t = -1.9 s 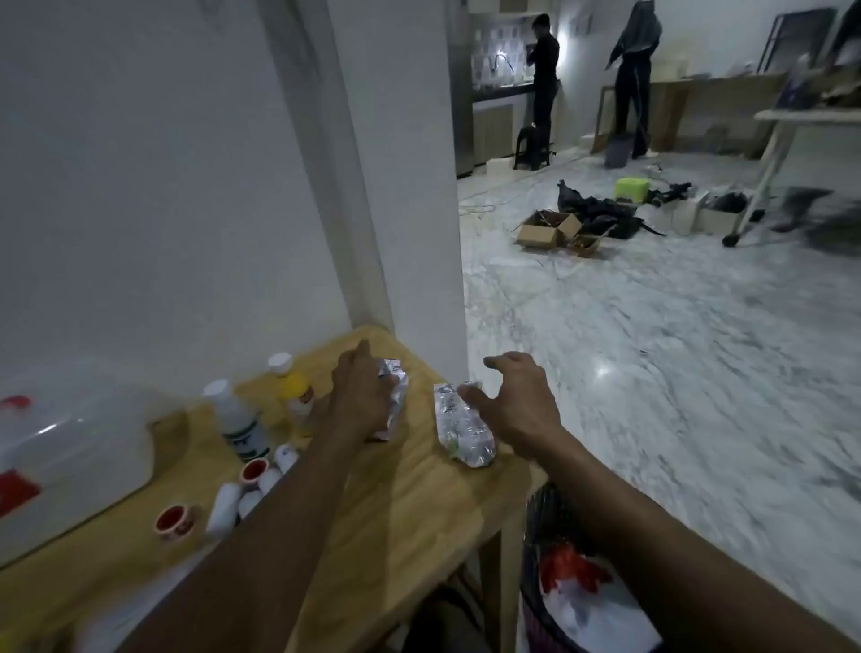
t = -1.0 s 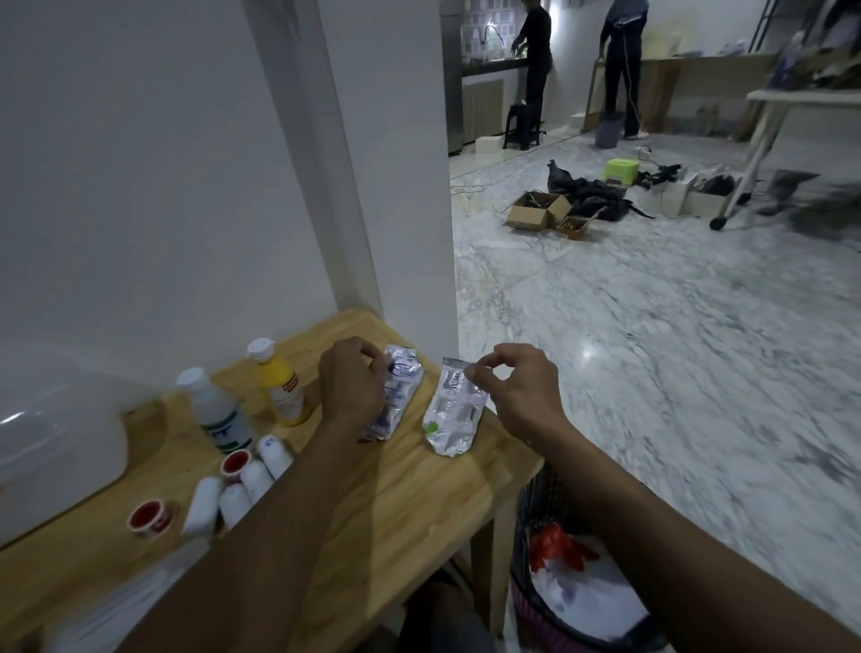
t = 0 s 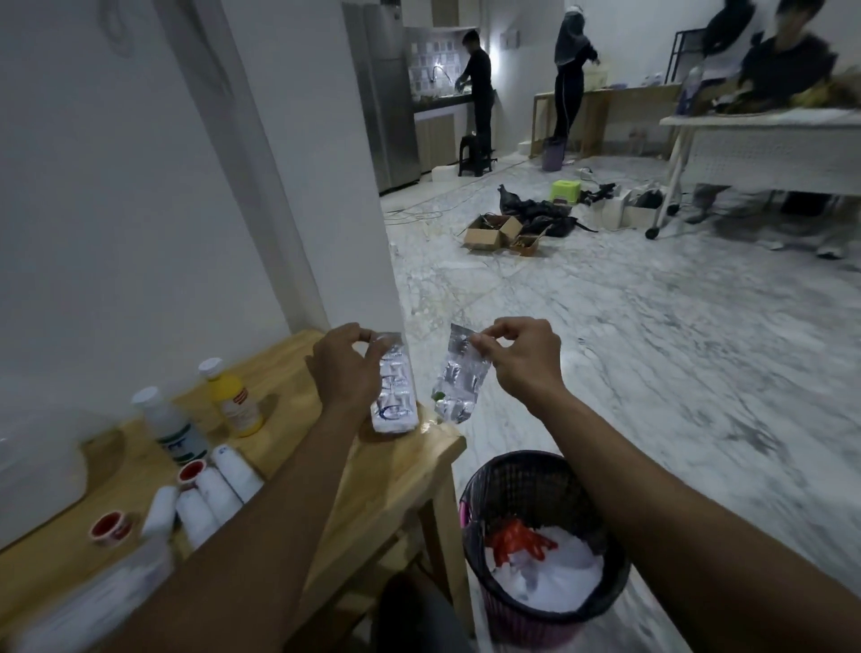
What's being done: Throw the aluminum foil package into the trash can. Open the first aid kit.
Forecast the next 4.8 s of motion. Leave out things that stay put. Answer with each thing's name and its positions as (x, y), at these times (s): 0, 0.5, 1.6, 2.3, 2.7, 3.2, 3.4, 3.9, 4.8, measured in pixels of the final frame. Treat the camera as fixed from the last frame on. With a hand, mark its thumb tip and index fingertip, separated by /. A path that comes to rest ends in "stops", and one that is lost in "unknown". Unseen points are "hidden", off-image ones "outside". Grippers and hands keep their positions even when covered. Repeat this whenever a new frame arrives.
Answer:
silver foil blister pack: (393, 386) (522, 398) (543, 573) (543, 573) (543, 573) hidden hidden hidden hidden
silver foil pack with green dot: (460, 376) (578, 386) (565, 568) (565, 568) (565, 568) hidden hidden hidden hidden
left hand: (390, 334)/(380, 340) (542, 350)/(536, 355) (544, 451)/(519, 433) (545, 353)/(517, 332) (370, 343)/(337, 314) outside outside outside outside
right hand: (472, 332)/(480, 339) (604, 346)/(611, 356) (577, 446)/(597, 444) (579, 351)/(596, 338) (445, 323)/(467, 299) (36, 490)/(90, 446) outside outside outside

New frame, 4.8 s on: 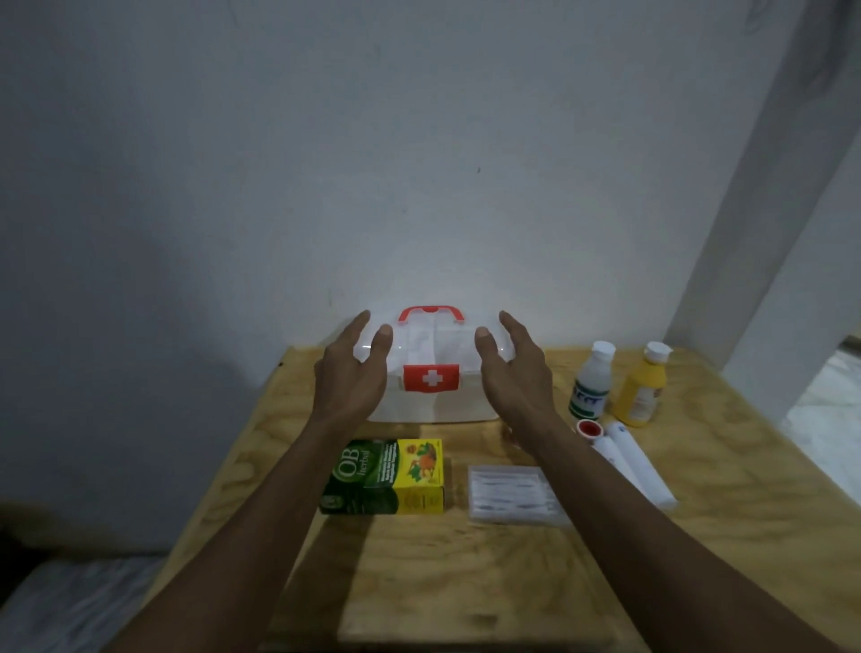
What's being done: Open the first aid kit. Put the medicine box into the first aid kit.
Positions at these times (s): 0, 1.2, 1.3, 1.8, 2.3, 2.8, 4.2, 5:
first aid kit with clear lid and red latch: (430, 373) (429, 370) (430, 370) (426, 369) (434, 352) stops
left hand: (381, 324)/(363, 308) (392, 318)/(373, 301) (392, 318)/(373, 301) (385, 311)/(361, 297) (404, 332)/(373, 315) (407, 346)/(389, 333) (411, 351)/(392, 344) (407, 353)/(387, 344)
right hand: (488, 325)/(505, 308) (438, 360)/(456, 355) (425, 370)/(449, 353) (437, 353)/(446, 345) (437, 236)/(445, 227) (443, 191)/(455, 181) (409, 461)/(418, 413) (387, 487)/(387, 431)

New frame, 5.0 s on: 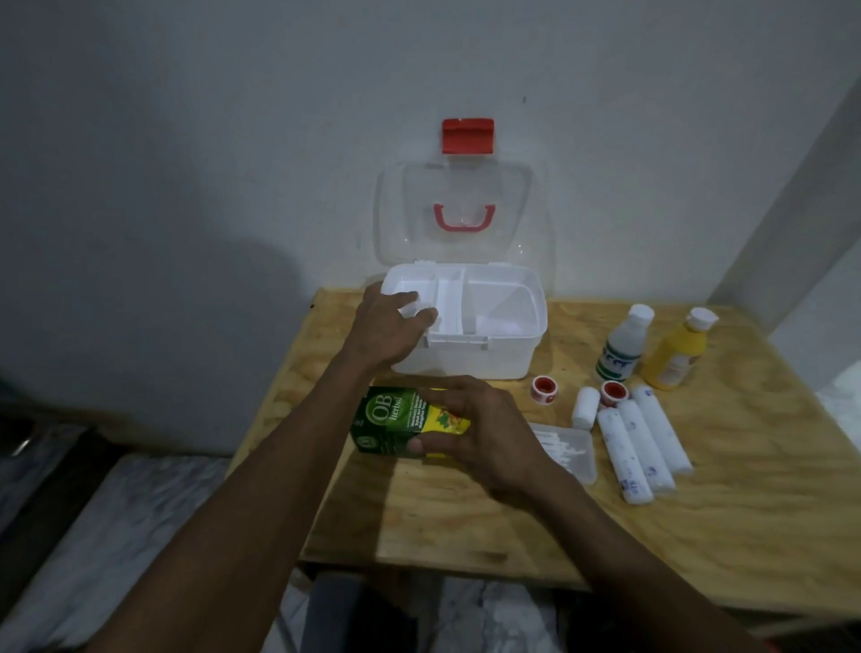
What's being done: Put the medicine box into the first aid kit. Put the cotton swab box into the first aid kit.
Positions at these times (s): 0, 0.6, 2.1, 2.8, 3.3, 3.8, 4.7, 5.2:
green and yellow medicine box: (410, 423) (533, 278) (482, 327) (475, 329) stops
clear cotton swab box: (560, 452) (560, 452) (560, 452) (560, 452) (560, 452) (560, 452) (540, 453) (537, 305)
right hand: (411, 440)/(413, 387) (539, 288)/(546, 243) (478, 309)/(467, 285) (461, 290)/(466, 265) (455, 285)/(462, 261) (480, 269)/(484, 243) (547, 479)/(551, 424) (548, 321)/(560, 276)

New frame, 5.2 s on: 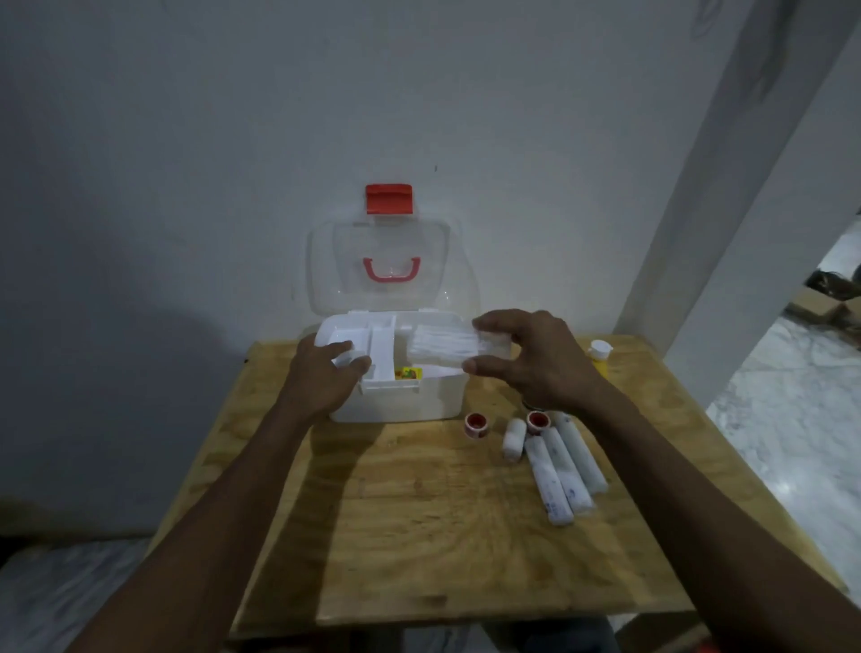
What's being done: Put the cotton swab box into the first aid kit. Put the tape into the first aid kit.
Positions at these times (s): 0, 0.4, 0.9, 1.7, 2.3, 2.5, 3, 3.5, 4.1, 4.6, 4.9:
clear cotton swab box: (457, 347) (432, 333) (420, 342) (408, 343) hidden hidden hidden hidden (423, 351) stops
left hand: (367, 353)/(348, 341) (363, 354)/(348, 341) (364, 353)/(347, 340) (364, 352)/(346, 339) (366, 352)/(347, 337) (365, 351)/(347, 336) (366, 351)/(348, 338) (366, 351)/(347, 336) (359, 341)/(334, 324) (485, 423)/(480, 411) (488, 425)/(487, 420)
right hand: (467, 362)/(476, 320) (439, 347)/(449, 311) (419, 359)/(424, 320) (424, 351)/(412, 327) (385, 322)/(389, 297) (375, 325)/(385, 298) (380, 331)/(386, 301) (378, 330)/(390, 301) (457, 302)/(456, 295) (544, 415)/(545, 409) (535, 419)/(535, 416)

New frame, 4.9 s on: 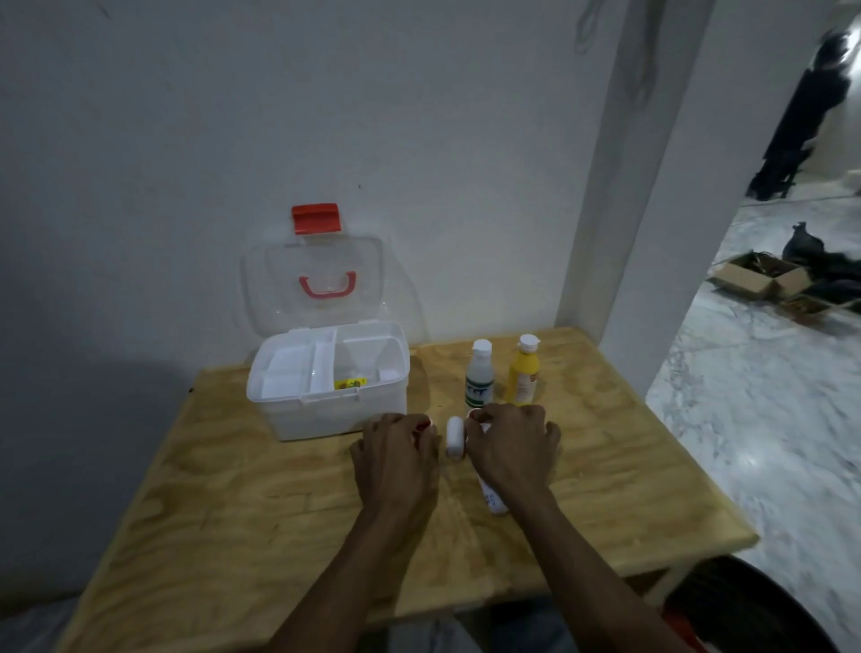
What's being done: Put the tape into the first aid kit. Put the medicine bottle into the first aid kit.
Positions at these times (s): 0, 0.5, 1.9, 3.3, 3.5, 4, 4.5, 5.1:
red and white tape roll: (424, 429) (421, 434) (273, 354) stops
red and white tape roll: (479, 419) (476, 417) (293, 343) (297, 349) stops
white bottle with green label: (479, 374) (479, 374) (479, 374) (479, 374) (479, 374) (479, 374) (487, 375) (453, 325)
yellow bottle with white cap: (523, 370) (523, 370) (523, 370) (523, 370) (523, 370) (523, 370) (522, 375) (499, 319)
left hand: (428, 426)/(429, 422) (425, 433)/(426, 433) (281, 350)/(274, 352) (303, 333)/(293, 316) (396, 337)/(377, 307) (491, 357)/(478, 333) (492, 352)/(481, 337) (448, 280)/(438, 263)
right hand: (473, 415)/(476, 412) (474, 416)/(477, 414) (286, 336)/(293, 338) (367, 317)/(369, 305) (474, 310)/(476, 296) (521, 354)/(528, 332) (523, 350)/(526, 336) (504, 278)/(508, 268)

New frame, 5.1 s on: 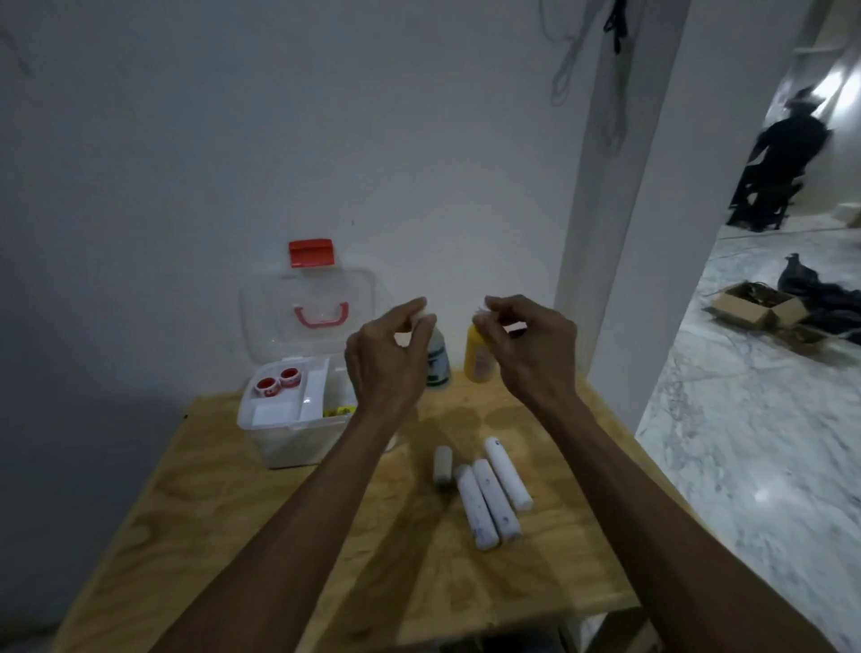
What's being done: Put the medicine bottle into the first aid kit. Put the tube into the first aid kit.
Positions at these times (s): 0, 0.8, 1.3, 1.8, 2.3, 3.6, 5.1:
white bottle with green label: (435, 355) (347, 357) (356, 373) (360, 377) (363, 377) (362, 363) (362, 363)
yellow bottle with white cap: (479, 350) (370, 372) (370, 387) stops
short white gauze roll: (443, 466) (443, 466) (443, 466) (443, 466) (443, 466) (441, 467) (310, 408)
long white tube: (507, 474) (507, 474) (507, 474) (507, 474) hidden (505, 471) (384, 384)
left hand: (429, 313)/(420, 296) (342, 321)/(337, 312) (358, 337)/(353, 328) (366, 344)/(363, 336) (357, 349)/(373, 341) (442, 440)/(435, 424) (313, 419)/(302, 397)
right hand: (482, 311)/(487, 302) (366, 340)/(370, 333) (366, 357)/(371, 355) (363, 365)/(368, 360) (371, 368)/(373, 360) (496, 440)/(501, 427) (378, 401)/(388, 388)

